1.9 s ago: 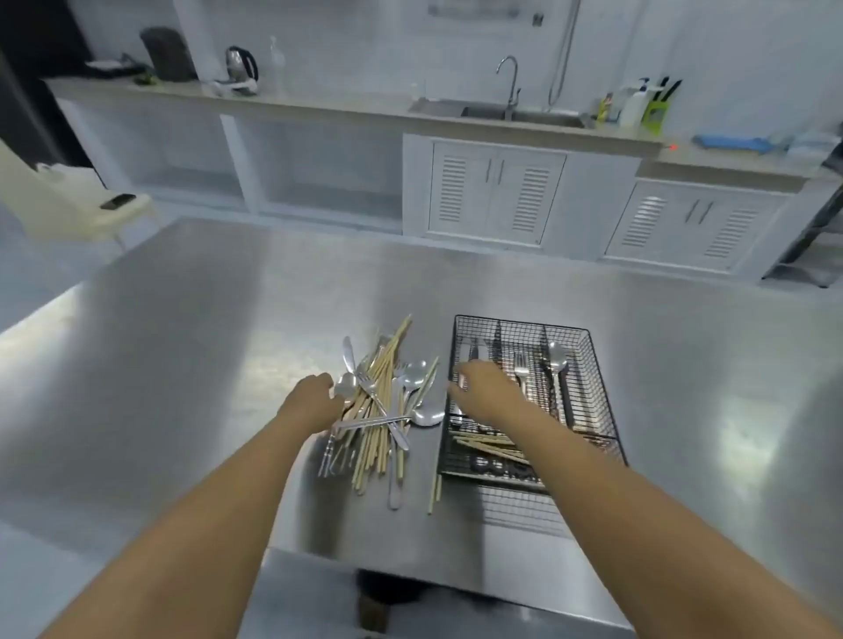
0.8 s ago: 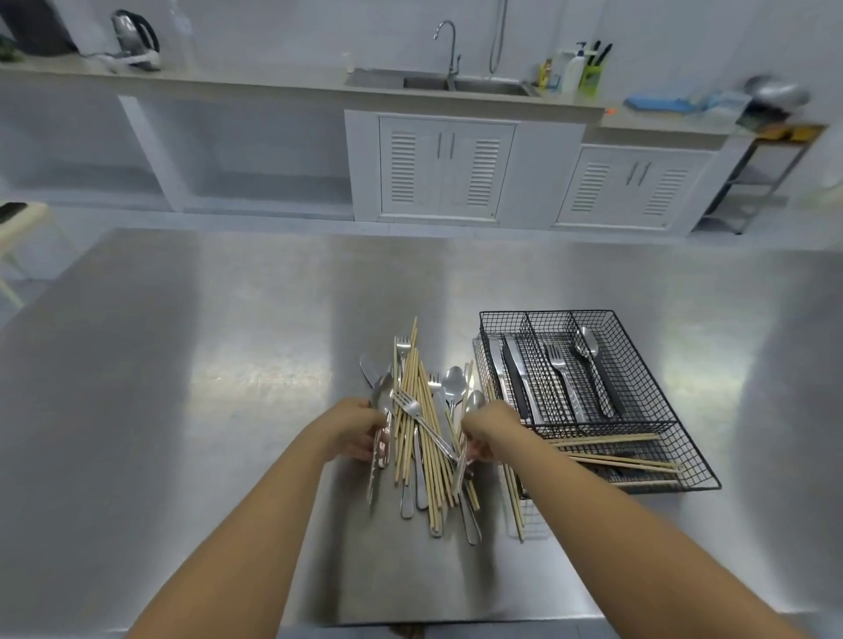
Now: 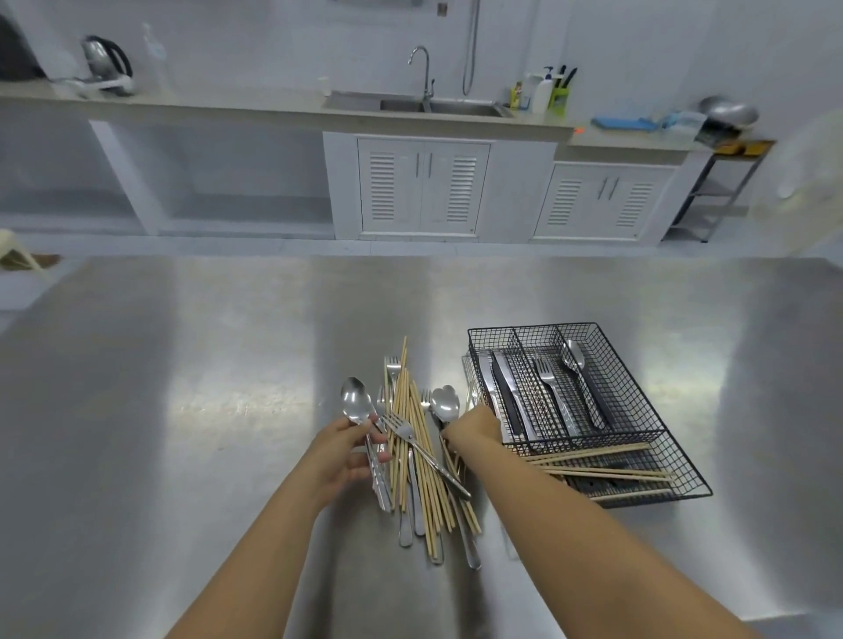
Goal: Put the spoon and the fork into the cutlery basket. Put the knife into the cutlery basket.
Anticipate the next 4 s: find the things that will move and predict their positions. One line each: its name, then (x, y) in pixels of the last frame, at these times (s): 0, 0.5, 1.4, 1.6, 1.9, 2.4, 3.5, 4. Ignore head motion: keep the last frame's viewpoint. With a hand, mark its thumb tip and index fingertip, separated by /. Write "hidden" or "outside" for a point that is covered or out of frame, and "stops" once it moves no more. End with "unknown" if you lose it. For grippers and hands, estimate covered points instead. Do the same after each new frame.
steel spoon: (366, 437) (405, 426) (526, 364) (544, 364) (562, 369) (596, 384) stops
steel spoons: (454, 428) (463, 401) (594, 378) (595, 378) (600, 385) (584, 379) stops
left hand: (372, 421)/(381, 421) (406, 402)/(414, 400) (537, 349)/(542, 348) (557, 348)/(560, 347) (581, 356)/(578, 355) (618, 381)/(600, 369) (391, 425)/(399, 426) (359, 438)/(366, 440)
right hand: (446, 430)/(460, 426) (462, 401)/(468, 409) (614, 358)/(614, 372) (611, 356)/(620, 373) (620, 349)/(630, 368) (659, 377)/(653, 379) (605, 385)/(620, 379) (598, 378)/(611, 383)

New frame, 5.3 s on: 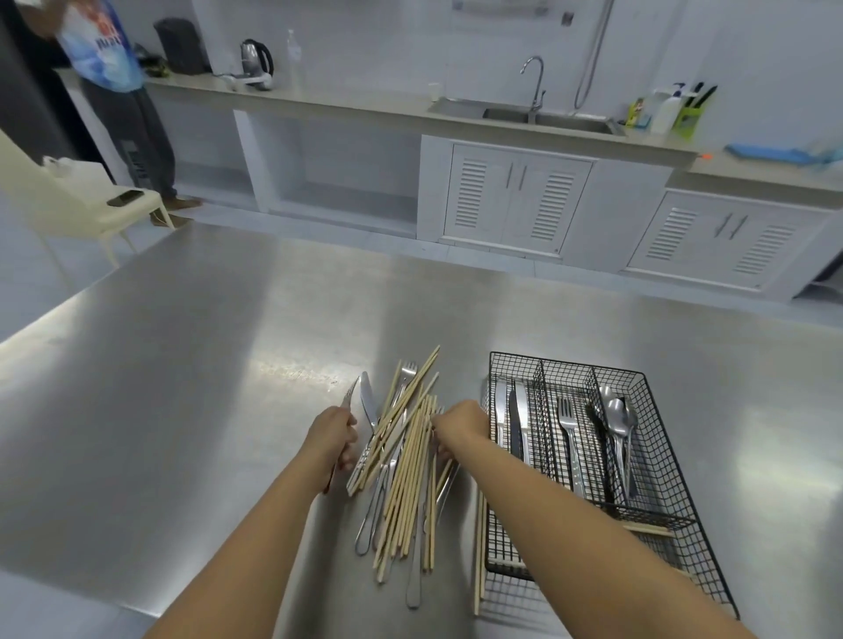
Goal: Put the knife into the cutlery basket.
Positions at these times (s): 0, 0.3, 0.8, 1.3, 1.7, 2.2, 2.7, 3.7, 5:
bunch of steel forks: (340, 435) (343, 417) (386, 392) (391, 383) (392, 366) (359, 417) (367, 430) (494, 407) (554, 437)
steel forks: (445, 464) (446, 463) (472, 419) (471, 418) (455, 416) (432, 425) (450, 435) (567, 437) (573, 444)
left hand: (349, 402)/(358, 426) (355, 411)/(369, 429) (395, 375)/(399, 373) (413, 376)/(400, 381) (404, 343)/(402, 347) (376, 445)/(360, 427) (372, 449)/(365, 440) (513, 414)/(516, 406) (457, 379)/(463, 377)
right hand: (434, 419)/(439, 428) (438, 424)/(444, 429) (499, 379)/(494, 381) (460, 411)/(466, 392) (444, 404)/(444, 402) (423, 414)/(421, 412) (444, 427)/(437, 435) (572, 429)/(584, 417) (613, 463)/(611, 444)

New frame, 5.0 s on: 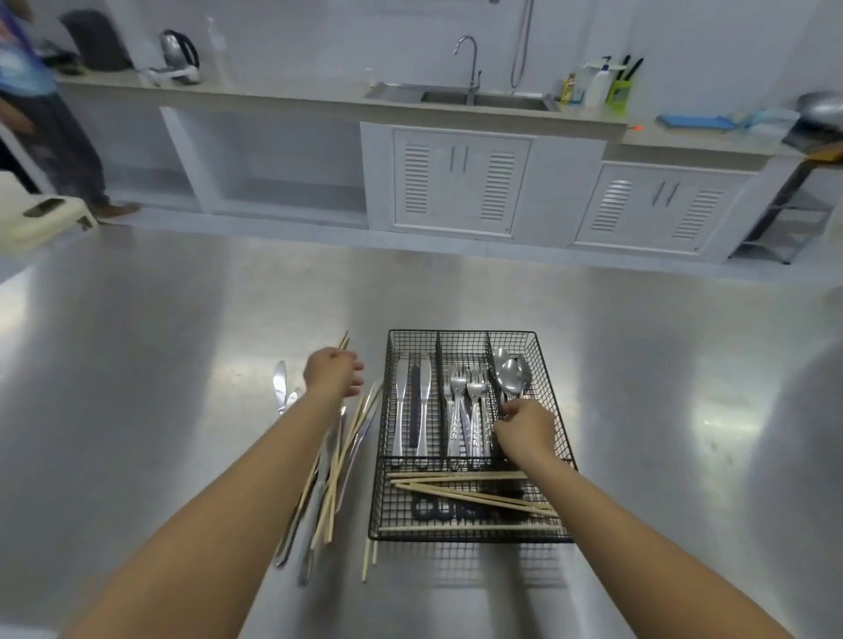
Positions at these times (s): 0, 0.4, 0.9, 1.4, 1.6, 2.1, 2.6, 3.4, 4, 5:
bunch of table knives: (282, 402) (272, 433) (276, 449) (267, 430) (277, 419) (265, 424) (251, 428) (268, 444) (273, 435) (308, 456)
steel table knives: (325, 487) (325, 487) (323, 484) (325, 482) (348, 472) (347, 454) (341, 448) (327, 440) (321, 444) (306, 439)
left hand: (346, 359)/(356, 356) (286, 400)/(270, 421) (287, 440)/(268, 437) (267, 404)/(268, 401) (274, 393)/(263, 378) (261, 424)/(261, 410) (249, 409)/(258, 410) (280, 425)/(266, 429) (301, 427)/(295, 423) (320, 445)/(315, 448)
right hand: (503, 423)/(504, 406) (428, 382)/(436, 360) (314, 474)/(327, 467) (323, 473)/(319, 471) (329, 449)/(341, 452) (337, 465)/(345, 460) (338, 456)/(352, 450) (329, 457)/(341, 451) (338, 455)/(346, 449) (341, 448)/(338, 449)

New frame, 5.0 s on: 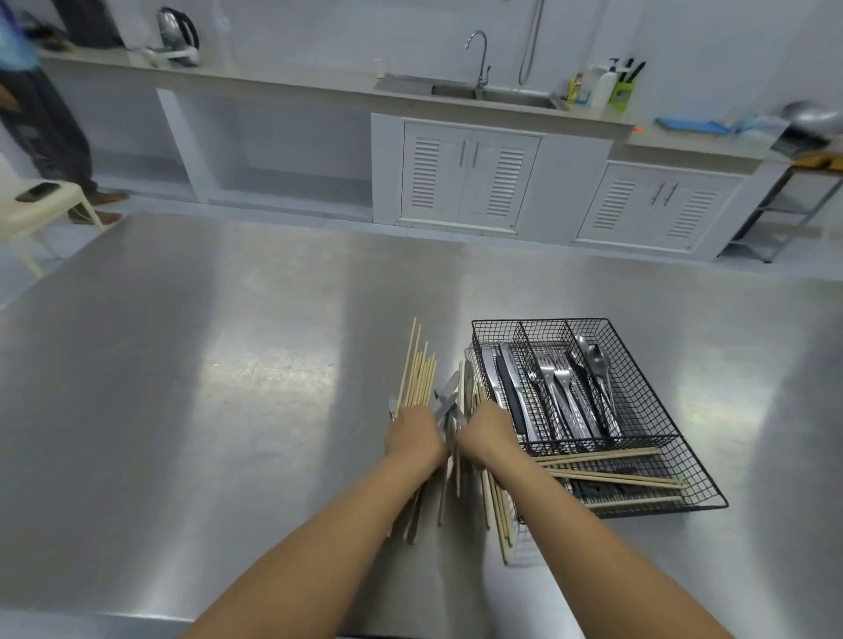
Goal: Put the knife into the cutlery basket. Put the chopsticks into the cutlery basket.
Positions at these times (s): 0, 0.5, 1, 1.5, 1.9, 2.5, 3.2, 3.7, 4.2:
bunch of table knives: (428, 441) (430, 437) (466, 383) (544, 331) (592, 329) (590, 374) (581, 387) stops
steel table knives: (470, 422) (527, 386) (528, 384) (543, 385) (556, 400) stops
single steel fork: hidden hidden hidden hidden (498, 405) (498, 405) (428, 431) (422, 402) (587, 372)
left hand: (441, 430)/(431, 433) (442, 419)/(430, 427) (441, 377)/(442, 395) (462, 311)/(472, 327) (530, 329)/(532, 322) (505, 376)/(505, 351) (388, 426)/(381, 430) (401, 397)/(388, 404) (523, 349)/(513, 360)
right hand: (467, 433)/(469, 433) (529, 413)/(527, 407) (522, 400)/(523, 396) (531, 377)/(526, 365) (572, 400)/(568, 394) (583, 418)/(572, 409) (494, 418)/(479, 413) (499, 419)/(485, 413) (563, 381)/(549, 390)

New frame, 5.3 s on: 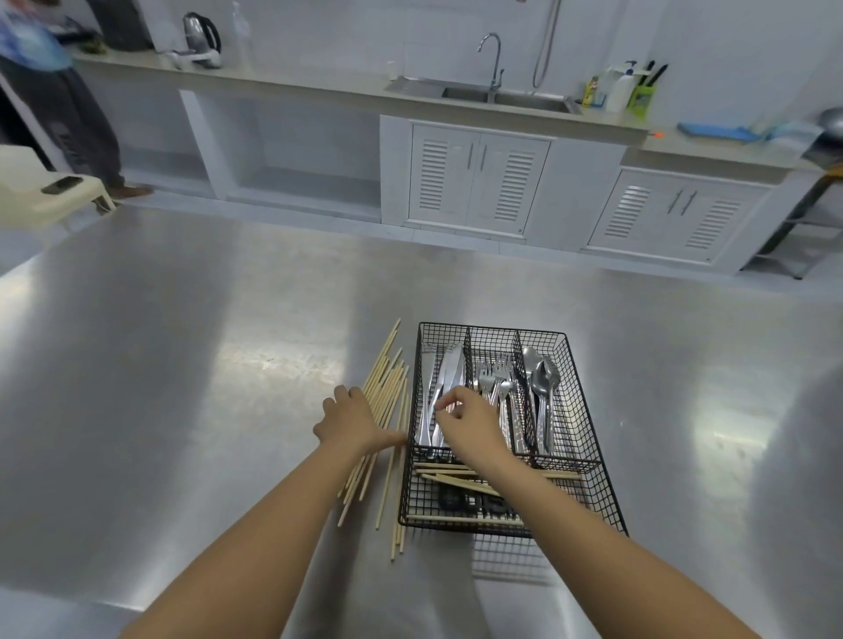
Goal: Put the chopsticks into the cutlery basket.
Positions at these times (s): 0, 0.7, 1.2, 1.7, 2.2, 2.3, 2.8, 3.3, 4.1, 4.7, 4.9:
bundle of wooden chopsticks: (378, 419) (367, 434) (372, 438) (353, 410) (346, 337) (342, 329) (332, 363) (342, 352) (483, 414) (509, 490) (517, 497)
left hand: (408, 433)/(354, 392) (407, 446)/(368, 389) (404, 451)/(373, 397) (354, 422)/(353, 418) (365, 363)/(362, 370) (373, 357)/(368, 366) (384, 370)/(375, 382) (374, 322)/(382, 336) (424, 344)/(451, 355) (432, 408)/(463, 424) (444, 418)/(465, 429)
right hand: (441, 411)/(433, 409) (439, 413)/(428, 406) (410, 426)/(420, 439) (415, 426)/(413, 433) (400, 331)/(411, 328) (398, 273)/(433, 257) (355, 293)/(340, 295) (425, 317)/(425, 300) (527, 457)/(549, 464) (538, 490)/(548, 478) (527, 515)/(543, 476)

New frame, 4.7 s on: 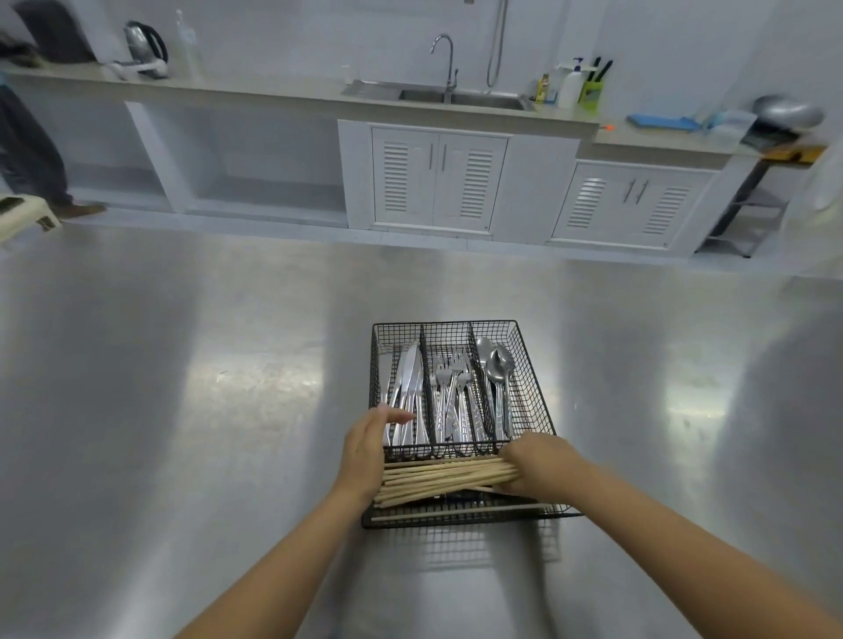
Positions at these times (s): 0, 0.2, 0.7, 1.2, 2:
black wire cutlery basket: (457, 419) (457, 419) (461, 418) (445, 417) (430, 413)
bundle of wooden chopsticks: (448, 478) (454, 483) (469, 487) stops
left hand: (383, 405)/(416, 419) (394, 415)/(419, 424) (406, 427)/(396, 392) (358, 429)/(375, 411) (340, 426)/(360, 406)
right hand: (494, 477)/(505, 465) (484, 502)/(500, 464) (554, 415)/(563, 397) (533, 454)/(518, 425) (520, 453)/(511, 426)

